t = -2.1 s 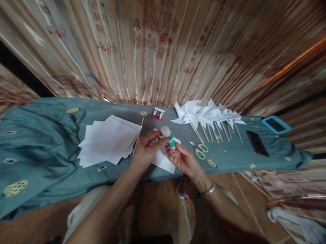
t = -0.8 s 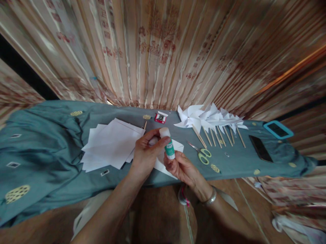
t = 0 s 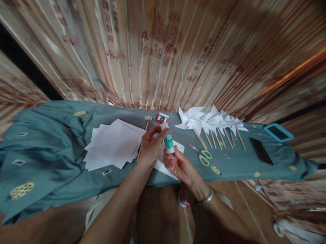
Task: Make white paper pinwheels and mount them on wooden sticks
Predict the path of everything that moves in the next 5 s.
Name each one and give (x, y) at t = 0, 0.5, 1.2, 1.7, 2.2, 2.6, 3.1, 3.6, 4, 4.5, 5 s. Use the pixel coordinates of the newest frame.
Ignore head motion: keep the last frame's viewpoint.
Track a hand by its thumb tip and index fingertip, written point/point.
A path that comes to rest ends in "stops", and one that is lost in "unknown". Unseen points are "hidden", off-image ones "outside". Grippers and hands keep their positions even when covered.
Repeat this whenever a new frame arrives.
green and white glue stick: (168, 140) (168, 140) (169, 142) (169, 142) (169, 142) (171, 142) (180, 143) (204, 142) (189, 147) (175, 149) (172, 150)
white paper square with diagonal cuts: (161, 161) (161, 161) (161, 161) (161, 161) (161, 161) (161, 161) (161, 161) (161, 161) (161, 161) (170, 156) (167, 157)
left hand: (169, 130)/(166, 130) (169, 130)/(166, 131) (170, 132)/(167, 131) (170, 131)/(167, 130) (171, 132)/(167, 130) (172, 132)/(169, 130) (183, 135)/(178, 131) (173, 150)/(173, 141) (162, 166)/(170, 165) (163, 169)/(169, 167) (163, 170)/(168, 167)
right hand: (174, 146)/(166, 152) (174, 147)/(166, 153) (175, 148)/(169, 150) (175, 148)/(169, 150) (175, 148)/(169, 150) (178, 148)/(169, 151) (184, 148)/(177, 153) (210, 145)/(210, 145) (193, 149)/(193, 142) (178, 150)/(175, 142) (175, 150)/(172, 142)

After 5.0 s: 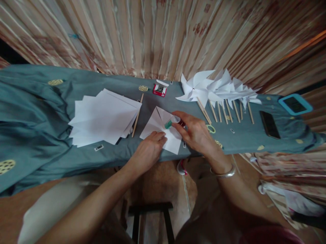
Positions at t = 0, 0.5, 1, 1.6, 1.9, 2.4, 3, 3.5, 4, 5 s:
green and white glue stick: (170, 123) (167, 123) (168, 123) (167, 124) (167, 124) (166, 124) (167, 124) (175, 121) (187, 118) (174, 116)
translucent white glue stick cap: hidden hidden hidden hidden hidden hidden hidden hidden (151, 125) (153, 102)
white paper square with diagonal cuts: (162, 129) (162, 128) (162, 128) (161, 128) (161, 129) (161, 128) (161, 128) (162, 129) (171, 127) (171, 127)
left hand: (160, 145)/(166, 143) (158, 145)/(166, 143) (159, 145)/(166, 142) (159, 146)/(166, 143) (159, 146)/(166, 142) (158, 146)/(166, 143) (159, 145)/(166, 143) (159, 145)/(166, 143) (152, 131)/(157, 118) (155, 100)/(155, 99)
right hand: (174, 124)/(170, 115) (170, 122)/(166, 114) (172, 123)/(167, 115) (167, 123)/(171, 118) (171, 124)/(168, 116) (166, 120)/(173, 120) (168, 127)/(163, 123) (175, 116)/(179, 119) (192, 114)/(191, 116) (182, 119)/(180, 118)

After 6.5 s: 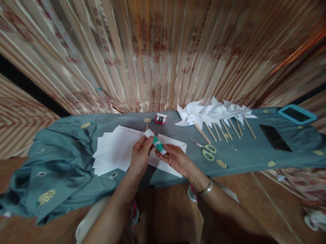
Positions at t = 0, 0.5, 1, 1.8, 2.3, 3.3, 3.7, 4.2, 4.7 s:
green and white glue stick: (158, 144) (126, 143) (133, 148) stops
translucent white glue stick cap: (149, 134) (143, 137) (138, 139) stops
white paper square with diagonal cuts: (165, 155) (165, 155) (171, 151) (172, 150) (172, 149) stops
left hand: (155, 136)/(154, 135) (134, 140)/(131, 139) (171, 175)/(175, 166) (171, 171)/(176, 168) (169, 162)/(170, 163) (169, 168)/(173, 161) stops
right hand: (164, 146)/(160, 147) (185, 143)/(184, 141) (186, 173)/(178, 155) (182, 177)/(177, 161) (177, 163)/(175, 161) (174, 159)/(173, 160) stops

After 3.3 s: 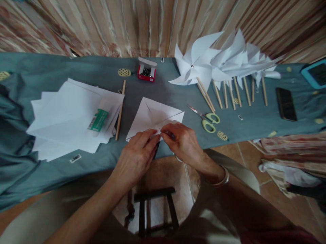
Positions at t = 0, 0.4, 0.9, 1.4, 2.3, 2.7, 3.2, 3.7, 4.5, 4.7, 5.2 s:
white paper square with diagonal cuts: (155, 124) (154, 123) (154, 123) (154, 123) (153, 123) (153, 123) (158, 125) (161, 130) (164, 134) stops
left hand: (155, 146)/(161, 137) (156, 146)/(161, 138) (156, 146)/(161, 136) (157, 145)/(161, 136) (156, 147)/(160, 137) (157, 147)/(161, 137) (156, 144)/(161, 135) (142, 137)/(153, 132) (165, 154)/(168, 145) (164, 151)/(168, 146) (160, 150)/(163, 146)
right hand: (163, 133)/(161, 135) (163, 132)/(161, 135) (163, 132)/(161, 134) (163, 131)/(161, 133) (161, 134)/(158, 134) (160, 132)/(157, 134) (179, 115)/(177, 102) (183, 127)/(176, 123) (176, 151)/(166, 140) (176, 152)/(167, 140) (170, 141)/(168, 141)

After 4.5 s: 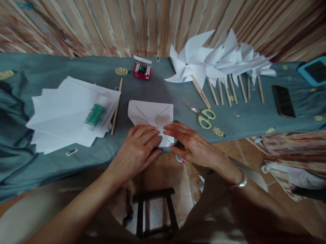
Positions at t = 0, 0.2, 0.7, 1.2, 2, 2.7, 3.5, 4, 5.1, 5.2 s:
left hand: (159, 148)/(163, 139) (159, 145)/(162, 141) (154, 144)/(158, 140) (141, 135)/(149, 127) (140, 134)/(149, 127) (142, 132)/(151, 126) (145, 130)/(152, 127) (143, 127)/(152, 126) (136, 129)/(137, 116) (141, 139)/(142, 127)
right hand: (171, 146)/(161, 135) (170, 147)/(161, 135) (165, 135)/(163, 135) (156, 130)/(156, 130) (155, 129)/(154, 128) (155, 128)/(154, 128) (155, 127)/(154, 127) (159, 121)/(158, 124) (174, 121)/(169, 113) (172, 127)/(167, 118)

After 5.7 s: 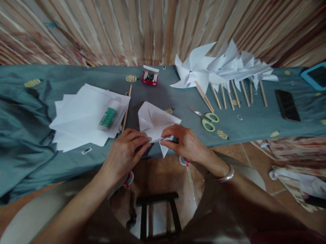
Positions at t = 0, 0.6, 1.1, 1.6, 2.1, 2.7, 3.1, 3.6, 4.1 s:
left hand: (149, 143)/(152, 142) (149, 138)/(144, 140) (150, 144)/(155, 139) (147, 145)/(152, 141) (148, 145)/(152, 142) (147, 145)/(152, 133) (148, 146)/(155, 145) (147, 142)/(150, 143) (147, 138)/(148, 137)
right hand: (162, 142)/(162, 140) (161, 140)/(155, 135) (160, 141)/(152, 137) (160, 142)/(152, 139) (160, 141)/(153, 138) (162, 140)/(159, 130) (158, 146)/(157, 149) (158, 140)/(157, 142) (157, 145)/(151, 143)

